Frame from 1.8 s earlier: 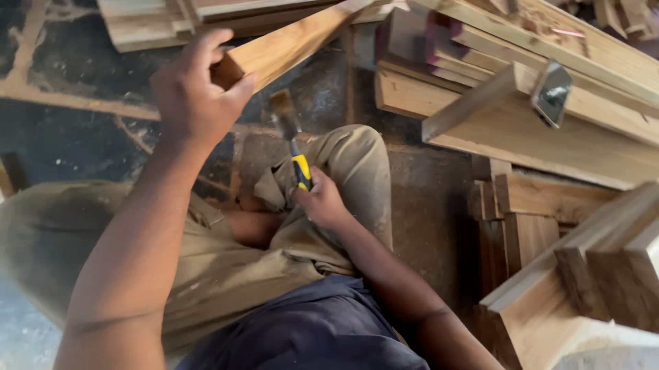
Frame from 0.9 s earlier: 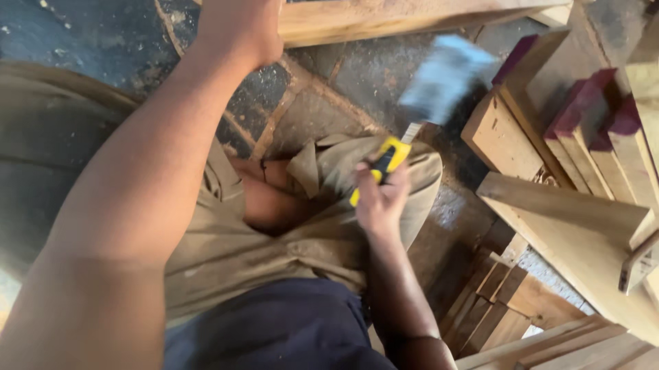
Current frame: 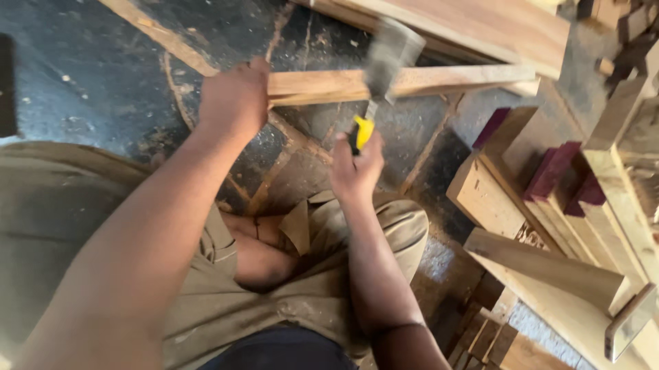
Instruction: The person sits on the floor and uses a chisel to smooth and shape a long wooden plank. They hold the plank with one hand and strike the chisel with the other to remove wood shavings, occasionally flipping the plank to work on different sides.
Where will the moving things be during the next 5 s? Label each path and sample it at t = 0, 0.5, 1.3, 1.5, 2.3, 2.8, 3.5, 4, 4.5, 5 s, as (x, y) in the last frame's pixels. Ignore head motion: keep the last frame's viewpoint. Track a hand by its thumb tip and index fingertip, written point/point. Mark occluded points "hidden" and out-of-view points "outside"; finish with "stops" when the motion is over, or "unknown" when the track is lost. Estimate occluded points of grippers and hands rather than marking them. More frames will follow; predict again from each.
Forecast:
long wooden plank: (360, 85) (358, 85) (377, 79) (368, 83) (368, 84) (366, 82) (372, 82) stops
chisel with yellow and black handle: (373, 105) (398, 120) (339, 97) (454, 157) (385, 89) (423, 123) (316, 93) (327, 93) (371, 88) (398, 113)
right hand: (346, 134)/(353, 134) (349, 134)/(361, 131) (327, 141)/(336, 129) (365, 137)/(376, 136) (340, 129)/(353, 128) (352, 122)/(366, 119) (316, 127)/(328, 122) (316, 137)/(328, 131) (332, 129)/(344, 129) (343, 134)/(357, 127)

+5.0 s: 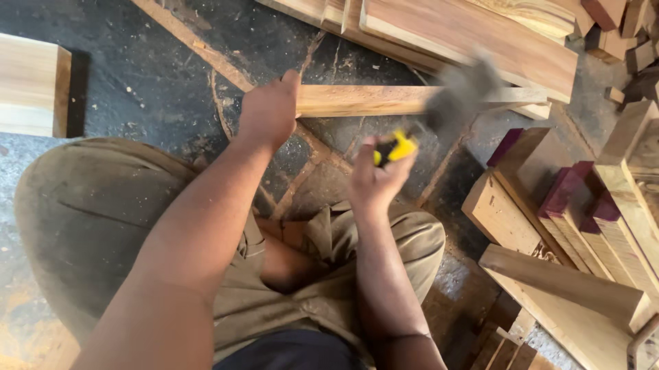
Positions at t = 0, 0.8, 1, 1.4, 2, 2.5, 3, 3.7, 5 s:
long wooden plank: (396, 100) (413, 100) (419, 105) (434, 103) (433, 100) (429, 104) (434, 104) (424, 102) (431, 102)
chisel with yellow and black handle: (420, 127) (388, 129) (394, 131) (466, 164) (390, 143) (351, 119) (350, 115) (421, 137) (412, 143)
left hand: (283, 106)/(288, 88) (306, 113)/(288, 78) (310, 117)/(296, 96) (324, 115)/(316, 94) (324, 110)/(318, 91) (320, 114)/(316, 93) stops
right hand: (369, 145)/(382, 139) (362, 154)/(374, 155) (372, 148)/(381, 147) (398, 144)/(401, 145) (360, 138)/(372, 136) (344, 141)/(349, 138) (342, 136)/(351, 135) (361, 139)/(373, 138) (361, 139)/(377, 140)

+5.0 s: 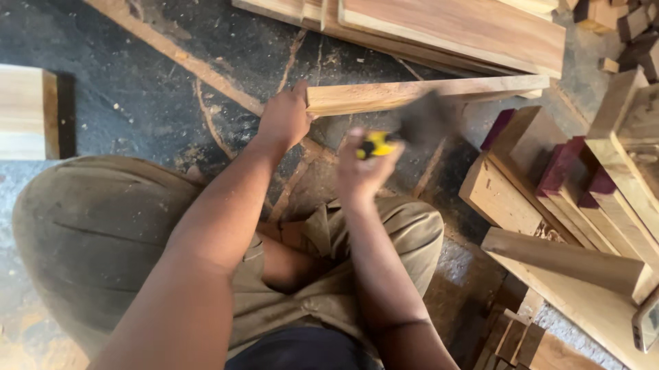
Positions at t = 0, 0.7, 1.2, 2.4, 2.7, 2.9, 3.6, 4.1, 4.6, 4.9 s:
long wooden plank: (417, 91) (425, 94) (399, 97) (429, 92) (423, 92) (404, 94) (425, 94) (408, 95) (422, 93) (412, 97)
chisel with yellow and black handle: (399, 134) (387, 110) (407, 120) (394, 106) (350, 105) (415, 117) (386, 103) (414, 114) (418, 135) (415, 124)
right hand: (348, 134)/(365, 133) (352, 136)/(368, 134) (354, 130)/(368, 131) (357, 133)/(370, 133) (345, 135)/(359, 125) (363, 128)/(379, 124) (362, 132)/(377, 127) (368, 134)/(383, 135) (368, 138)/(385, 138) (373, 142)/(390, 139)

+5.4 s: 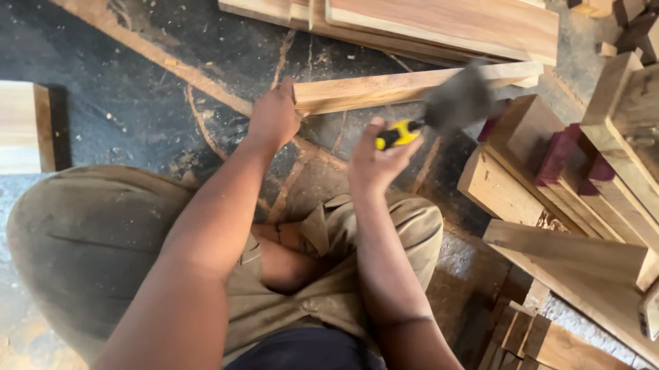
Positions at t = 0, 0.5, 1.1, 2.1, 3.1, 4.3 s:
chisel with yellow and black handle: (424, 121) (373, 111) (381, 98) (445, 121) (355, 113) (345, 106)
right hand: (368, 124)/(385, 123) (357, 124)/(371, 119) (361, 135)/(377, 130) (391, 123)/(408, 123) (347, 142)/(379, 135) (335, 145)/(348, 135)

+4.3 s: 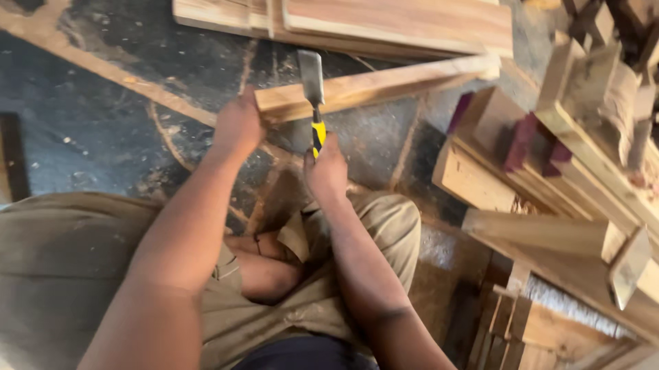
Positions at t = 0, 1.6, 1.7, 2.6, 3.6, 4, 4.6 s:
long wooden plank: (376, 85) hidden (377, 112) (197, 101) (173, 125) (157, 131) (146, 133)
chisel with yellow and black handle: (316, 108) (386, 184) (377, 181) (366, 162) (418, 164) (412, 105) (347, 71)
right hand: (310, 148)/(322, 137) (386, 168)/(384, 176) (378, 165)/(375, 172) (360, 140)/(350, 142) (402, 167)/(402, 154) (388, 108)/(390, 103) (309, 82)/(324, 73)

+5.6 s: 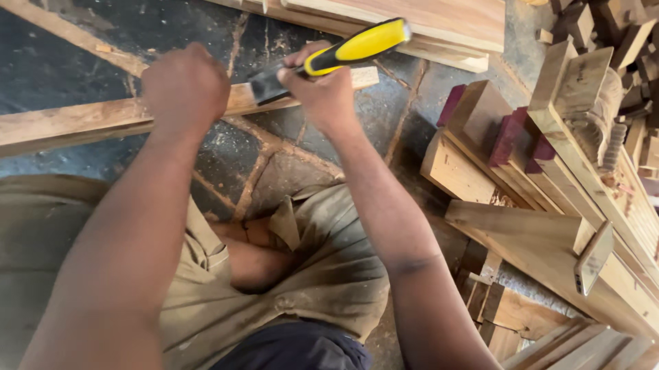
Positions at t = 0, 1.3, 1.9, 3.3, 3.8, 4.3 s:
long wooden plank: (139, 115) (183, 106) (224, 97) (333, 73) (349, 71) (352, 72)
chisel with yellow and black handle: (324, 62) (467, 90) (389, 196) (388, 50) (364, 41) (443, 74)
left hand: (211, 63)/(199, 69) (162, 28)/(156, 28) (172, 116)/(133, 84) (232, 109)/(220, 90) (236, 111)/(217, 94) (249, 107)/(241, 86)
right hand: (283, 70)/(297, 59) (440, 80)/(449, 79) (357, 193)/(373, 190) (347, 63)/(361, 52) (324, 57)/(338, 47) (401, 77)/(415, 73)

